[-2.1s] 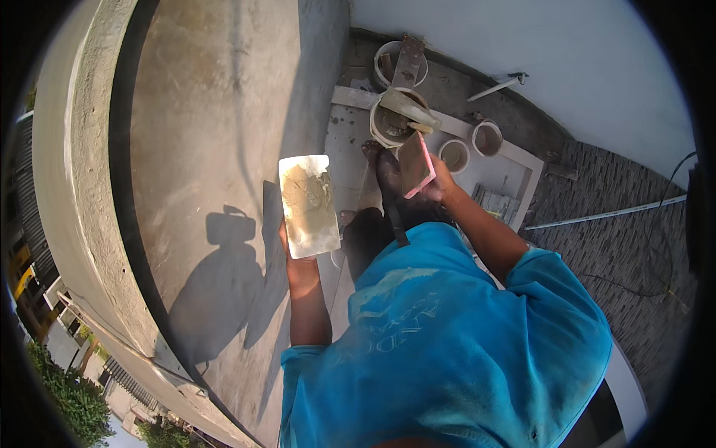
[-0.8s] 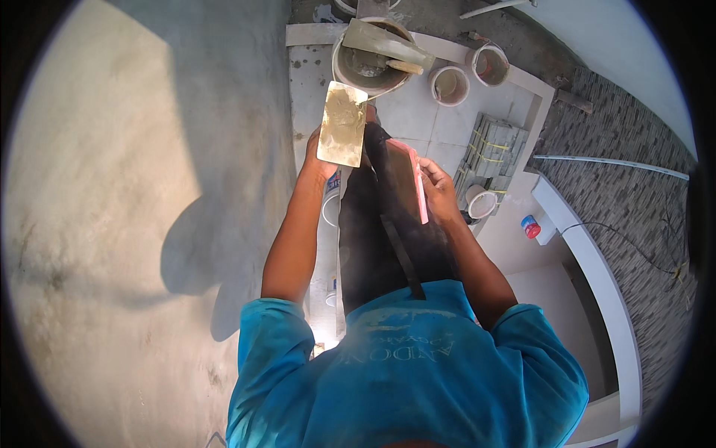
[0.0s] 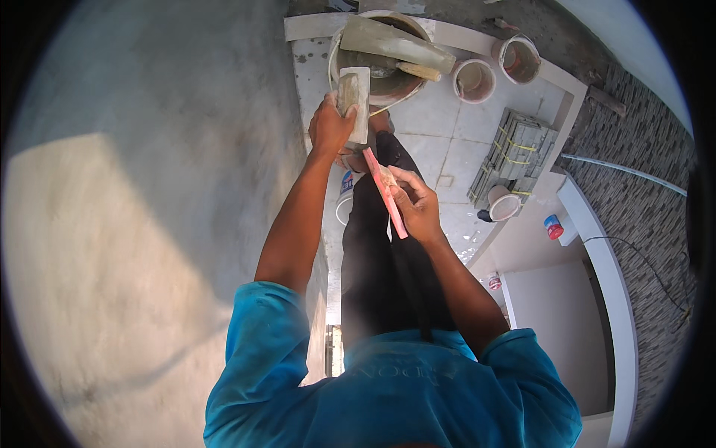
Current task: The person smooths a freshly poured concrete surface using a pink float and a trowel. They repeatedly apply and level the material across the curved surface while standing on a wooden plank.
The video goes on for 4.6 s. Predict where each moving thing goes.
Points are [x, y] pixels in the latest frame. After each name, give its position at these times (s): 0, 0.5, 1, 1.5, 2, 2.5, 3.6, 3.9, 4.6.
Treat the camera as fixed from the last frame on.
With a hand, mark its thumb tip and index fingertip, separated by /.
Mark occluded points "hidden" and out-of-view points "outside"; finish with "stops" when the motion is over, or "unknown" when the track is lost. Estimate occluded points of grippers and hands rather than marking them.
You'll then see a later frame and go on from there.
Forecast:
metal plastering trowel: [354, 104] [367, 62] [364, 67] [367, 52] stops
pink float: [385, 193] [408, 191] [412, 184] [362, 270] [285, 387] [337, 429] [99, 410] [124, 416] [116, 407]
left hand: [355, 109]/[336, 94] [369, 81]/[355, 65] [368, 91]/[356, 80] [335, 253]/[361, 237] [271, 388]/[255, 375] [336, 431]/[312, 428] [107, 421]/[90, 408] [111, 421]/[95, 407] [108, 416]/[103, 406]
right hand: [389, 189]/[391, 170] [413, 184]/[414, 172] [424, 178]/[421, 162] [385, 283]/[358, 226] [213, 443]/[199, 427] outside [363, 59]/[367, 53] [377, 8]/[380, 9] [375, 21]/[376, 25]

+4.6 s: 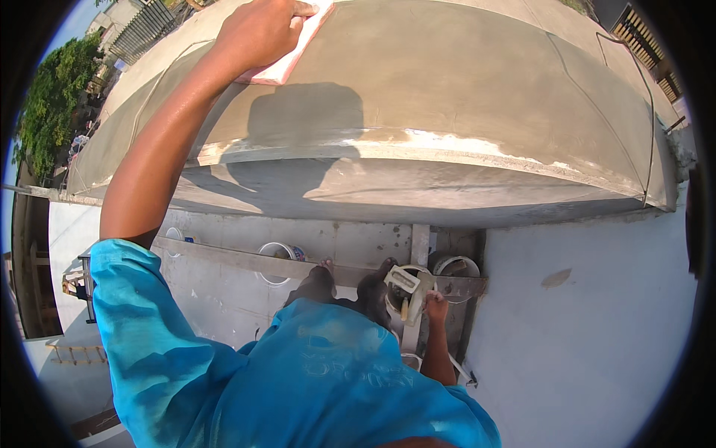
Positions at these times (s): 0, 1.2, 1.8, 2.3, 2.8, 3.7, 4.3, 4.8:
pink float: [286, 45] [424, 34] [403, 22] [437, 64] [323, 73] [221, 106] [396, 84] [327, 41]
left hand: [289, 21]/[295, 19] [410, 9]/[418, 3] [423, 8]/[438, 7] [430, 40]/[450, 45] [352, 62]/[366, 47] [233, 88]/[242, 71] [399, 71]/[417, 58] [356, 17]/[366, 6]
right hand: [428, 292]/[425, 292] [423, 295]/[421, 293] [422, 292]/[421, 290] [418, 295]/[417, 295] [424, 281]/[421, 280] [441, 260]/[439, 260] [497, 249]/[493, 250] [677, 291]/[681, 297]

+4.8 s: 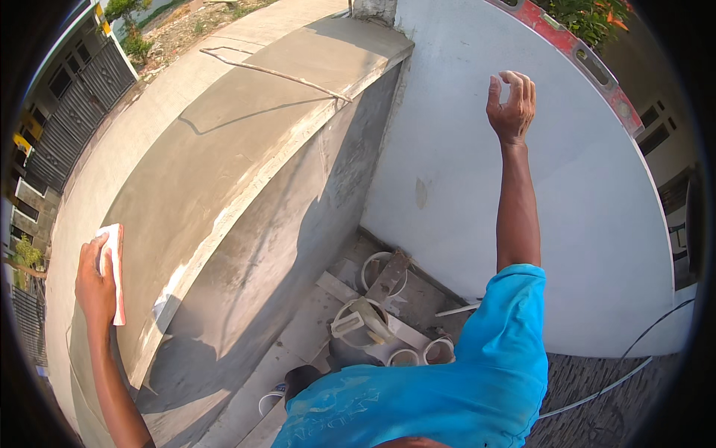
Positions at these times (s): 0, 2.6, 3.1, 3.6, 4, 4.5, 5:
pink float: [111, 274] [270, 72] [263, 95] [210, 125] [313, 103] [290, 122] [278, 142]
left hand: [108, 245]/[106, 230] [296, 44]/[300, 40] [263, 79]/[269, 72] [213, 101]/[224, 92] [308, 86]/[326, 79] [289, 103]/[311, 94] [281, 120]/[301, 110]

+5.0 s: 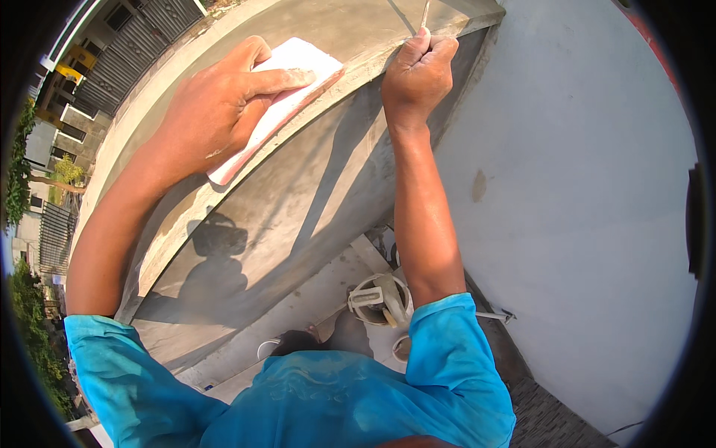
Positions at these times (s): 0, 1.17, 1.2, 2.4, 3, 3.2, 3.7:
pink float: [277, 106] [326, 68] [297, 88] [342, 14] outside [373, 17] [340, 38]
left hand: [282, 77]/[313, 65] [319, 51]/[347, 43] [286, 74]/[322, 63] outside outside [363, 4]/[395, 7] [334, 29]/[363, 25]
right hand: [410, 32]/[413, 45] [410, 38]/[415, 51] [413, 39]/[418, 51] [647, 136]/[656, 148] [646, 130]/[649, 139] [648, 136]/[651, 145] [645, 126]/[647, 134]

